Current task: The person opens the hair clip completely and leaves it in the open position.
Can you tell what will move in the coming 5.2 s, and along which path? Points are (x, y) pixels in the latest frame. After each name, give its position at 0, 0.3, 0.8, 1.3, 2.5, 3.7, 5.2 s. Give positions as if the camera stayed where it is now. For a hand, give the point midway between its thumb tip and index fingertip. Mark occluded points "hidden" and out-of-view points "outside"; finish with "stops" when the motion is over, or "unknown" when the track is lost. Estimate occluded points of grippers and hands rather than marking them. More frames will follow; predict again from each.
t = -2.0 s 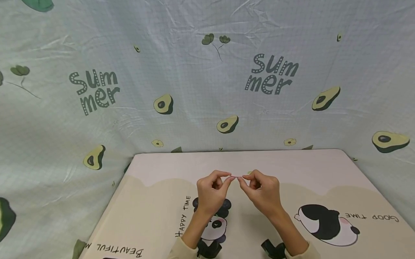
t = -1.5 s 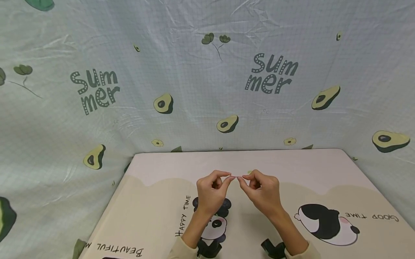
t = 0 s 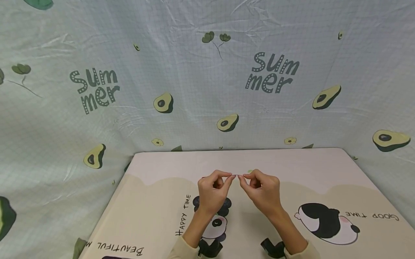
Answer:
pink hair clip: (237, 175) (237, 173) (238, 174) (237, 173) (237, 172) (239, 165) (237, 171)
left hand: (230, 176) (231, 176) (231, 176) (231, 176) (230, 174) (232, 165) (229, 171)
right hand: (239, 179) (238, 175) (239, 174) (239, 176) (241, 176) (241, 167) (240, 173)

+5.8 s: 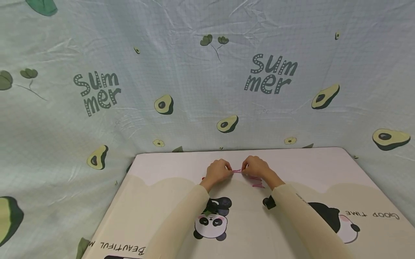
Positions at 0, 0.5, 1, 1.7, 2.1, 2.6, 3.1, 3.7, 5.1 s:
left hand: (229, 171) (229, 171) (229, 172) (228, 170) (221, 165) (204, 166) (200, 176) stops
right hand: (240, 173) (240, 173) (240, 172) (242, 170) (242, 165) (227, 167) (213, 175) (210, 177) (212, 173)

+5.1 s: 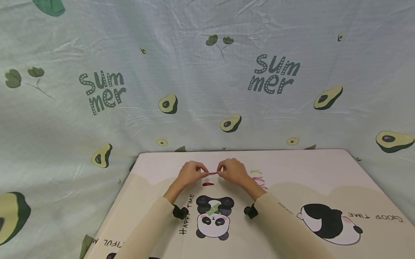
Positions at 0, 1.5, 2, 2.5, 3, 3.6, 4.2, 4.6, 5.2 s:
red hair clip: (213, 173) (243, 177) (247, 175) (246, 176) (244, 177) stops
left hand: (205, 174) (234, 176) (238, 175) (238, 177) (236, 178) stops
right hand: (215, 172) (246, 178) (250, 178) (250, 178) (248, 178) stops

